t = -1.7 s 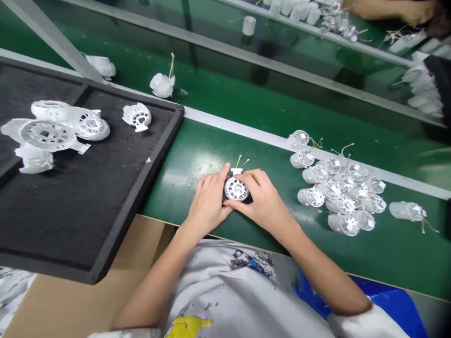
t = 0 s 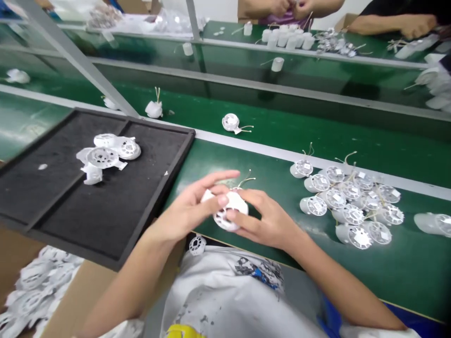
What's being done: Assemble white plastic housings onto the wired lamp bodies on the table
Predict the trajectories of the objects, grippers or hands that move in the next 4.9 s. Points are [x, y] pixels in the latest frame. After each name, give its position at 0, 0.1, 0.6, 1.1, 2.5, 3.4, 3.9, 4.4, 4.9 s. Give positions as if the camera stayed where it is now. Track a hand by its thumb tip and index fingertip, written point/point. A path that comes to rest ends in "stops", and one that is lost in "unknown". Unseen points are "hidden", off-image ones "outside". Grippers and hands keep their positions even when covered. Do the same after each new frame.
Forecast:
white plastic housing: [229, 210] [243, 215] [264, 204] [240, 195] [240, 197] [252, 163] [223, 125] stops
wired lamp body: [295, 149] [295, 149] [239, 196] [240, 196] [239, 198] [252, 164] [223, 125] stops
wired lamp body: [302, 169] [302, 169] [302, 169] [302, 169] [302, 169] [269, 178] [251, 183] [244, 190] [241, 194]
left hand: [219, 188]/[226, 166] [230, 202]/[239, 181] [236, 196]/[241, 195] [235, 207]/[234, 174] [231, 210]/[235, 176] [260, 155]/[256, 149] [251, 182]/[262, 163] [245, 196]/[246, 183] [197, 178]/[199, 163]
right hand: [238, 224]/[230, 211] [246, 225]/[241, 213] [263, 220]/[267, 196] [232, 209]/[238, 187] [230, 206]/[233, 188] [269, 181]/[278, 160] [253, 188]/[254, 181] [247, 194]/[247, 188] [246, 192]/[244, 192]

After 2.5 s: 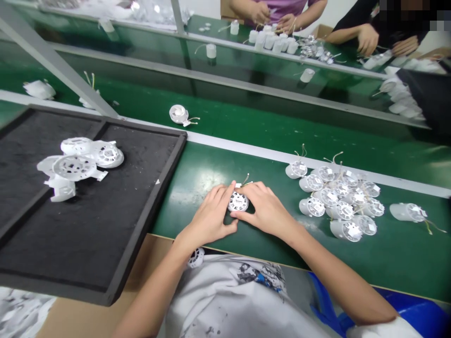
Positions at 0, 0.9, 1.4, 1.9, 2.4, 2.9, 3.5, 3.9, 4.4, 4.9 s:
white plastic housing: [238, 202] [266, 171] [166, 116] stops
wired lamp body: [238, 203] [267, 172] [166, 116] stops
wired lamp body: [297, 170] [269, 182] [252, 189] [245, 195] [242, 199] [247, 201] [243, 199] [243, 199] [245, 199] [246, 196]
white plastic housing: hidden hidden hidden hidden hidden [157, 164] [266, 189] [258, 190] [245, 197] [246, 195]
left hand: [233, 218]/[236, 182] [261, 160]/[255, 154] [252, 187]/[262, 168] [246, 202]/[246, 188] [195, 187]/[197, 170] [161, 185]/[144, 168] [193, 186]/[186, 179] [234, 209]/[229, 184] [236, 209]/[237, 178] [241, 211]/[240, 180]
right hand: [232, 214]/[234, 194] [272, 186]/[279, 164] [255, 194]/[255, 186] [249, 200]/[249, 194] [249, 198]/[245, 198] [249, 207]/[246, 180] [262, 197]/[267, 180] [255, 198]/[257, 180] [241, 208]/[241, 189] [240, 206]/[241, 189]

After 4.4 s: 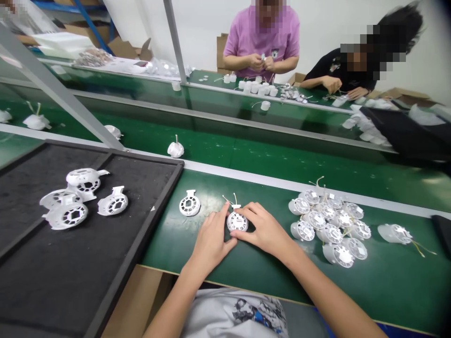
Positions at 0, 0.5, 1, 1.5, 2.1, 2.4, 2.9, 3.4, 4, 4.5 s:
wired lamp body: [237, 223] [239, 220] [198, 162] [214, 156] stops
white plastic housing: [237, 221] [239, 219] [198, 161] [214, 156] stops
white plastic housing: [190, 204] [190, 204] [185, 204] [309, 265] [291, 257] [290, 254] [264, 250] [266, 254] [265, 186] [211, 170]
wired lamp body: hidden hidden hidden [360, 246] [282, 251] [281, 254] [273, 257] [274, 262] [270, 189] [211, 170]
wired lamp body: hidden hidden hidden hidden [299, 206] [299, 206] [299, 206] [299, 206] [300, 206] [250, 230]
left hand: [229, 234]/[229, 202] [234, 235]/[233, 204] [206, 167]/[198, 159] [311, 230]/[316, 226] [260, 250]/[264, 248] [261, 248]/[265, 246] [256, 257]/[256, 220] [253, 257]/[256, 222] [253, 185]/[250, 173] [249, 234]/[251, 207]
right hand: [233, 233]/[233, 213] [232, 230]/[234, 213] [191, 229]/[189, 209] [301, 273]/[304, 250] [285, 270]/[282, 241] [284, 264]/[283, 236] [256, 261]/[256, 235] [256, 261]/[254, 237] [288, 217]/[294, 204] [253, 239]/[248, 226]

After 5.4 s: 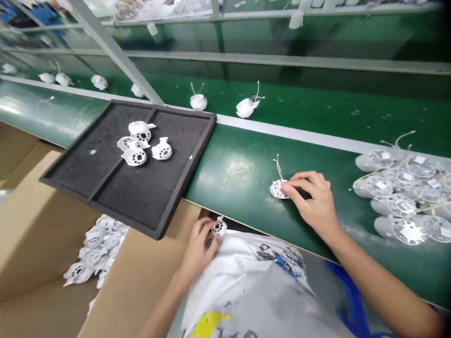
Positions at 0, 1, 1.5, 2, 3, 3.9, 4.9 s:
white plastic housing: [218, 228] [287, 186] [288, 185] [305, 125] [227, 86] stops
wired lamp body: [279, 189] [290, 186] [291, 185] [309, 124] [227, 86] stops
wired lamp body: hidden [380, 156] [380, 156] [348, 168] [294, 187] [296, 192] [284, 188]
white plastic housing: [161, 150] [161, 150] [161, 150] [161, 150] [161, 150] [202, 156] [282, 188]
left hand: [221, 236]/[224, 229] [277, 198]/[276, 161] [277, 200]/[281, 165] [293, 135]/[290, 123] [287, 199]/[292, 184] [199, 172]/[204, 156] [275, 201]/[273, 165]
right hand: [284, 186]/[284, 187] [276, 195]/[285, 176] [273, 196]/[278, 181] [345, 162]/[354, 148] [289, 195]/[290, 189] [288, 208]/[287, 187] [272, 202]/[275, 182]

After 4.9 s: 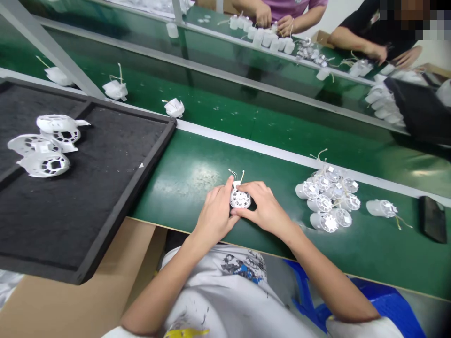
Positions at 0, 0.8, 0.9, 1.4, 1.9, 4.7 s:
wired lamp body: [240, 200] [261, 197] [267, 190] [136, 91] stops
white plastic housing: [240, 198] [262, 195] [268, 188] [136, 91] stops
wired lamp body: [307, 190] [307, 190] [307, 190] [268, 197] [253, 198] [252, 199]
left hand: [236, 211]/[232, 176] [258, 196]/[255, 183] [259, 179]/[257, 169] [233, 147]/[232, 122] [255, 205]/[259, 191] [160, 162]/[126, 139]
right hand: [232, 212]/[234, 192] [270, 198]/[260, 186] [282, 197]/[280, 182] [268, 199]/[271, 196] [254, 204]/[259, 192] [214, 214]/[218, 186]

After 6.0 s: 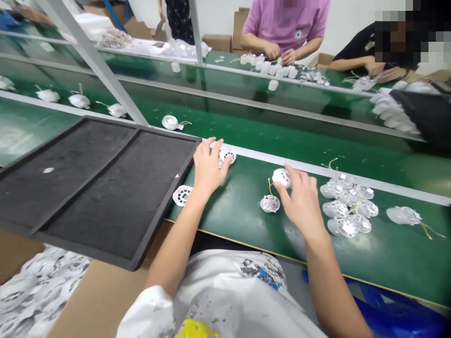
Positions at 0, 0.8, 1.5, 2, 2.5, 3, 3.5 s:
wired lamp body: [270, 204] [275, 202] [272, 202] [272, 200] [285, 197] [281, 144] [272, 141]
white plastic housing: [281, 177] [277, 199] [274, 199] [273, 199] [287, 197] [281, 144] [272, 141]
wired lamp body: hidden [330, 187] [330, 187] [330, 187] [330, 187] [300, 189] [266, 207]
left hand: [231, 162]/[225, 147] [269, 209]/[271, 183] [266, 211]/[271, 181] [265, 209]/[269, 181] [286, 198]/[283, 192] [283, 154]/[284, 138] [268, 216]/[274, 201]
right hand: [276, 182]/[282, 165] [277, 207]/[282, 191] [270, 208]/[270, 191] [271, 207]/[268, 190] [279, 207]/[282, 189] [315, 193]/[311, 187] [273, 212]/[275, 206]

